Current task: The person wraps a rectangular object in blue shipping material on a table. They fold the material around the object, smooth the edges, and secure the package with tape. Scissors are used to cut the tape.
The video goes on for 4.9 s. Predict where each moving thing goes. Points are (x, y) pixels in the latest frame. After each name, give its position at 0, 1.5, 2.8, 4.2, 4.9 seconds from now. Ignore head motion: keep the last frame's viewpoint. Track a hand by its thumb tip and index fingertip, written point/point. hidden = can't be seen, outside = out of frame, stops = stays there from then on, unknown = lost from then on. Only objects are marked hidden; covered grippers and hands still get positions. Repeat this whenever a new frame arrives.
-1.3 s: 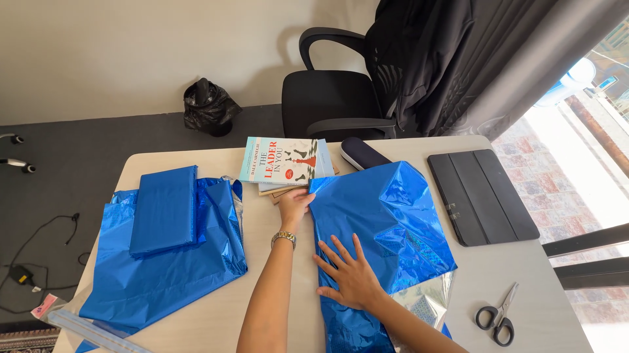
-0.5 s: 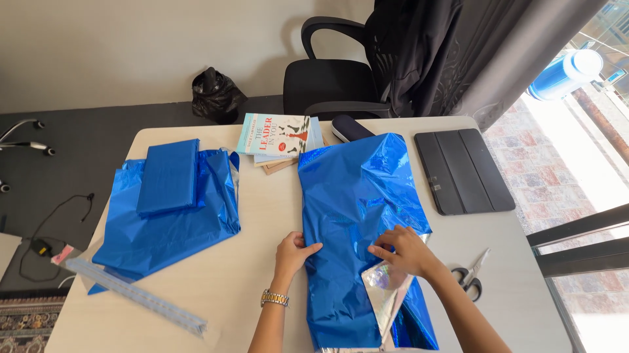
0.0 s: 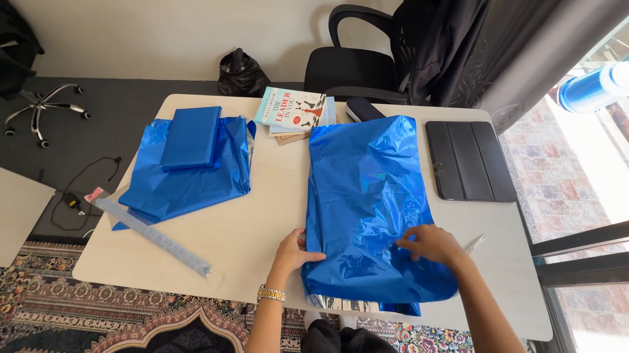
blue foil wrapping sheet around an object: (370, 211) (367, 221) (374, 214) (358, 207) (357, 200)
left hand: (324, 259)/(302, 230) (308, 215)/(299, 210) (336, 215)/(310, 198) (377, 217)/(393, 208) (366, 174)/(418, 159)
right hand: (400, 244)/(405, 243) (421, 214)/(431, 210) (412, 209)/(412, 212) (394, 225)/(399, 225) (391, 205)/(389, 199)

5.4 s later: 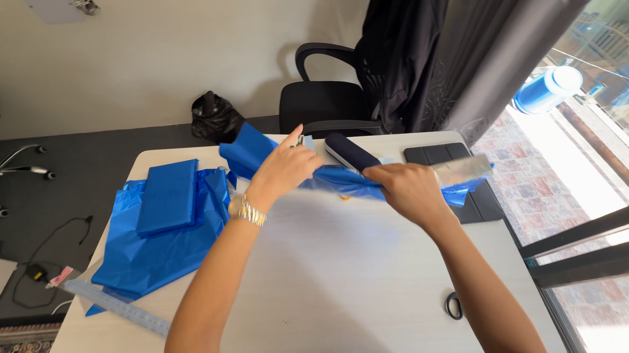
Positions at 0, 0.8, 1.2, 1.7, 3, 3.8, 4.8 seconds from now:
blue foil wrapping sheet around an object: (344, 180) (326, 254) (329, 257) (327, 249) (326, 257) stops
left hand: (307, 172)/(312, 165) (320, 314)/(310, 291) (344, 285)/(340, 253) (346, 300)/(342, 254) (326, 302)/(332, 266) (297, 314)/(299, 311) (297, 317)/(306, 304)
right hand: (381, 183)/(370, 176) (359, 287)/(356, 270) (354, 197)/(351, 196) (361, 201)/(356, 200) (351, 291)/(342, 254) (359, 337)/(357, 324) (368, 320)/(354, 308)

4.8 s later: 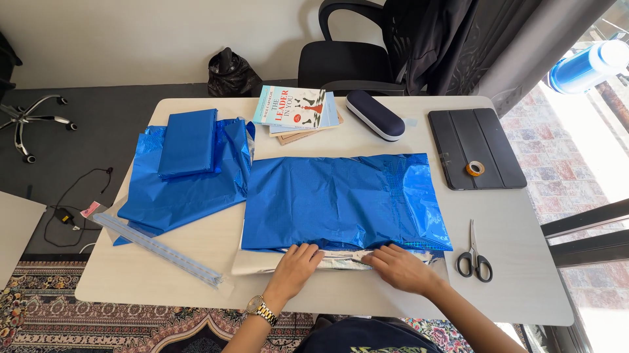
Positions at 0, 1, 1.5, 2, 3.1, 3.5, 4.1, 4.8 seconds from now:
left hand: (310, 264)/(320, 253) (352, 286)/(356, 267) (352, 253)/(355, 220) (324, 210)/(321, 193) (344, 235)/(348, 222) (362, 243)/(366, 229) (361, 252)/(369, 226) (347, 252)/(354, 242)
right hand: (378, 271)/(366, 259) (349, 253)/(332, 229) (353, 210)/(350, 186) (404, 186)/(412, 170) (421, 201)/(421, 193) (412, 207)/(411, 194) (418, 205)/(412, 190) (362, 284)/(355, 270)

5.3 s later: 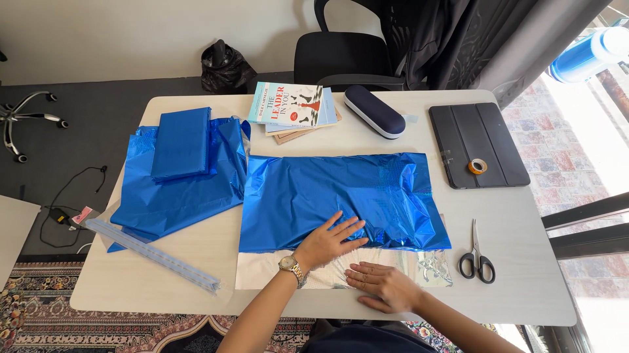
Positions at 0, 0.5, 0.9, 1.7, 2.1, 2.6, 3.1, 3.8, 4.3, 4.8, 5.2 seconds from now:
blue foil wrapping sheet around an object: (342, 214) (345, 215) (345, 215) (342, 205) stops
left hand: (348, 247)/(367, 238) (347, 287)/(351, 270) (329, 289)/(338, 274) (315, 246)/(299, 234) (282, 238)/(270, 235) (273, 232)/(250, 231) (271, 226)/(250, 227) (275, 225)/(253, 225) (279, 213)/(267, 208) (351, 224)/(354, 199) (350, 222)/(353, 200)
right hand: (362, 298)/(348, 276) (369, 291)/(364, 279) (367, 273)/(366, 267) (410, 250)/(412, 241) (434, 246)/(430, 239) (439, 231)/(438, 225) (437, 230)/(435, 217) (437, 211)/(441, 198) (367, 228)/(371, 221) (367, 226)/(380, 221) (369, 218)/(383, 216)

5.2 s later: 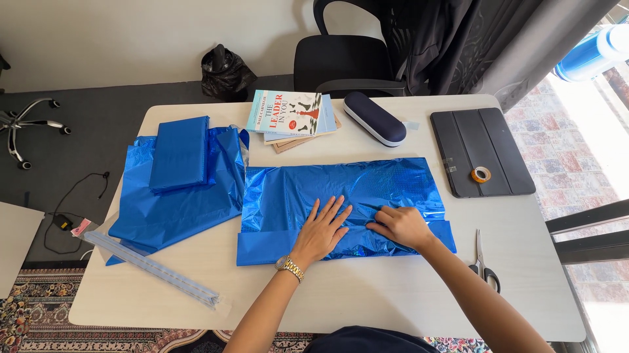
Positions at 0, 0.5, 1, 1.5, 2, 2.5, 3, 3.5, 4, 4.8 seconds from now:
small piece of clear tape: (449, 161) (449, 161) (445, 156) (439, 157) (445, 139) (353, 221) (350, 226) stops
left hand: (348, 230)/(352, 207) (348, 229)/(349, 206) (348, 228)/(348, 207) (351, 228)/(351, 208) (349, 228)/(350, 208) (347, 225)/(343, 208) (333, 219)/(333, 213) (344, 217)/(344, 216) stops
right hand: (368, 226)/(382, 223) (436, 184)/(439, 179) (450, 159)/(443, 153) (440, 160)/(439, 162) (450, 135)/(445, 136) (360, 222)/(356, 220) (356, 223)/(352, 222) (352, 228)/(349, 228) (350, 231)/(359, 220) (348, 233)/(361, 212)

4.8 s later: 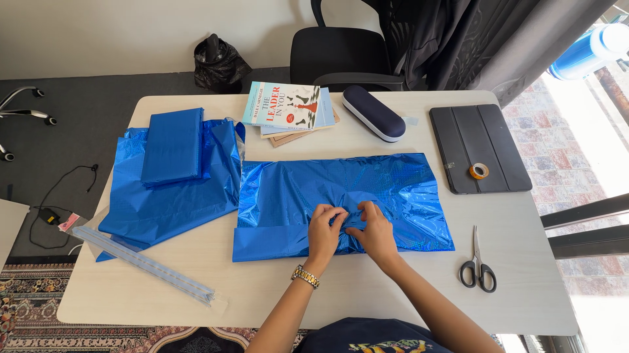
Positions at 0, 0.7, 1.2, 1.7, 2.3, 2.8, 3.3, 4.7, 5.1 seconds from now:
blue foil wrapping sheet around an object: (340, 207) (340, 207) (340, 208) (338, 208) (339, 207) (339, 206) (340, 209) (347, 225) (349, 216)
left hand: (346, 214)/(343, 212) (346, 212)/(344, 210) (338, 220)/(334, 203) (343, 232)/(340, 210) (344, 232)/(341, 210) (344, 232)/(341, 210) (344, 244)/(348, 226) (301, 240)/(295, 229) (301, 192)/(298, 178)
right hand: (347, 232)/(360, 210) (346, 219)/(346, 210) (348, 217)/(345, 210) (346, 216)/(344, 211) (346, 214)/(346, 209) (346, 214)/(347, 211) (346, 206)/(346, 201) (371, 190)/(366, 189) (382, 199)/(380, 196)

